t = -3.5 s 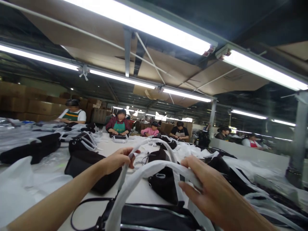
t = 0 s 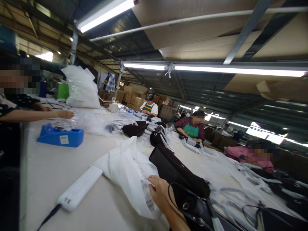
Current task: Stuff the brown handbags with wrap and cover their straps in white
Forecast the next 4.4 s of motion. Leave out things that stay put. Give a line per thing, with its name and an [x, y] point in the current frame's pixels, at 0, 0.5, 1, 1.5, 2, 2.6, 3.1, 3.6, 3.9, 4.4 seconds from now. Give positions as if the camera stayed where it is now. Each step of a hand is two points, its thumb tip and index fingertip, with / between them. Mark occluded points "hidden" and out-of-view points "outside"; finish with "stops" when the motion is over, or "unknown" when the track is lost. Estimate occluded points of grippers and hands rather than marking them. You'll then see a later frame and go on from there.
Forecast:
dark brown handbag with white-wrapped handles: [205, 217] outside outside outside hidden hidden outside hidden hidden hidden
right hand: [153, 186]/[146, 184] outside/[250, 203] unknown

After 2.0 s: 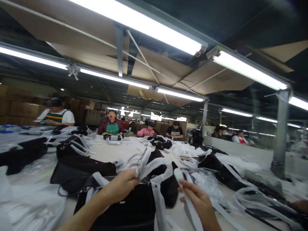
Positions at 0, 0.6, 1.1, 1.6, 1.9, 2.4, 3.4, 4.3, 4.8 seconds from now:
dark brown handbag with white-wrapped handles: [120, 207] [117, 193] [113, 193] [116, 193] [114, 192] [115, 193] [119, 192] [117, 196] [117, 193]
small white wrap strip: [185, 192] [133, 147] [130, 139] [129, 139] [129, 141] [133, 141] [130, 141] [131, 126] [135, 126]
left hand: [143, 182]/[136, 183] [133, 143]/[122, 152] [134, 140]/[130, 144] [136, 136]/[134, 141] [138, 138]/[134, 145] [134, 138]/[135, 139] [126, 138]/[128, 142] [129, 126]/[128, 129] [134, 130]/[134, 129]
right hand: [180, 189]/[177, 185] [124, 153]/[124, 150] [127, 151]/[129, 144] [125, 156]/[132, 151] [124, 149]/[122, 150] [130, 138]/[133, 144] [128, 138]/[132, 140] [130, 120]/[131, 123] [131, 115]/[135, 120]

